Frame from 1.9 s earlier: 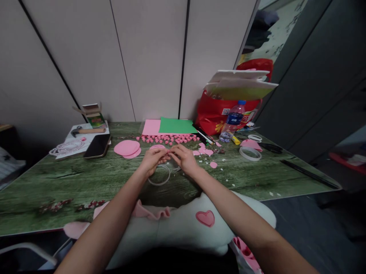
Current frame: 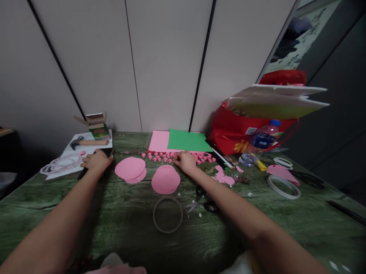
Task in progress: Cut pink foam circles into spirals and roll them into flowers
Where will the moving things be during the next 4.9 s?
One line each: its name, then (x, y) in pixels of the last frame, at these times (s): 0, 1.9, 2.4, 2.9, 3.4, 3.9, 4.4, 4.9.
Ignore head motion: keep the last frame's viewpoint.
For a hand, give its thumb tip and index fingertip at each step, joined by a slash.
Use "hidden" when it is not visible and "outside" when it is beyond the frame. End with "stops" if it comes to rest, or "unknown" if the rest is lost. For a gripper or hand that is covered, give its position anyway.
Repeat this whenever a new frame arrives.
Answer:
pink foam spiral: (166, 179) (166, 179) (166, 179) (173, 181) (168, 186) (165, 183) (164, 181) (164, 180)
left hand: (115, 156)/(103, 155) (106, 159)/(103, 157) (163, 182)/(163, 175) (163, 180)/(164, 180) (153, 175)/(155, 172) (114, 169)/(106, 168) (116, 165)/(108, 165) (116, 159)/(115, 157)
right hand: (175, 162)/(177, 161) (194, 205)/(187, 200) (209, 210)/(199, 198) (183, 179)/(183, 171) (180, 182)/(179, 178) unknown

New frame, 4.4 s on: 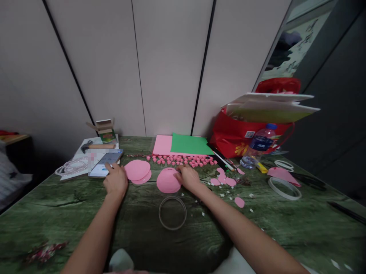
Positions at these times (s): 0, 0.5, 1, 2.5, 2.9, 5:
left hand: (125, 166)/(117, 166) (124, 160)/(123, 158) (130, 158)/(130, 156) (126, 159)/(125, 155) (128, 159)/(127, 156) (128, 160)/(123, 159)

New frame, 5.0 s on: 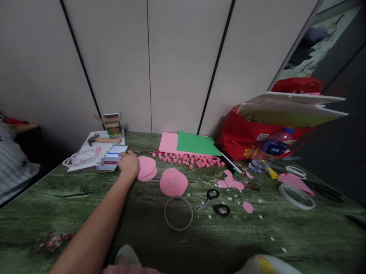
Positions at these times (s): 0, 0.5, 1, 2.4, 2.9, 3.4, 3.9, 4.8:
pink foam spiral: (173, 182) (175, 181) (171, 176) (184, 169) (180, 173) (181, 182) (181, 187) (182, 190)
left hand: (134, 155)/(129, 154) (180, 180)/(177, 171) (174, 179)/(169, 166) (180, 168)/(167, 150) (177, 165)/(174, 159) (182, 173)/(178, 168) (185, 174)/(180, 174) (186, 176)/(184, 174)

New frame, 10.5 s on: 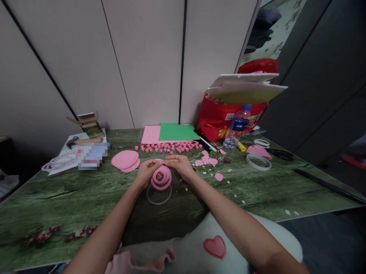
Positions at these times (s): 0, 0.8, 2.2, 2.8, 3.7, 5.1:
pink foam spiral: (161, 177) (161, 177) (161, 176) (162, 177) (162, 177) (159, 188)
left hand: (163, 163)/(162, 165) (163, 163)/(162, 165) (161, 162)/(161, 163) (163, 164)/(162, 164) (136, 148)/(131, 141) (162, 148)/(161, 149)

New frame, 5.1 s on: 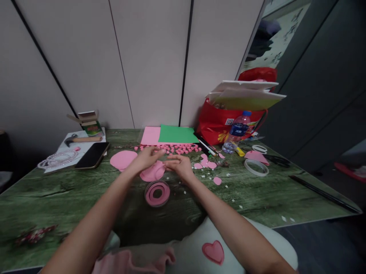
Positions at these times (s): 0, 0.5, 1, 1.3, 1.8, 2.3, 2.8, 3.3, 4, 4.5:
left hand: (163, 150)/(161, 151) (167, 166)/(166, 165) (162, 164)/(161, 163) (164, 165)/(163, 164) (163, 165)/(162, 164) (165, 166)/(165, 165) (163, 165)/(162, 158) (164, 167)/(165, 161) (166, 172)/(164, 159) (163, 165)/(156, 153)
right hand: (165, 164)/(168, 159) (167, 163)/(172, 160) (169, 161)/(168, 162) (168, 165)/(168, 161) (168, 164)/(169, 160) (166, 168)/(169, 161) (165, 168)/(169, 163) (162, 174)/(166, 165) (159, 178)/(167, 171) (162, 170)/(163, 166)

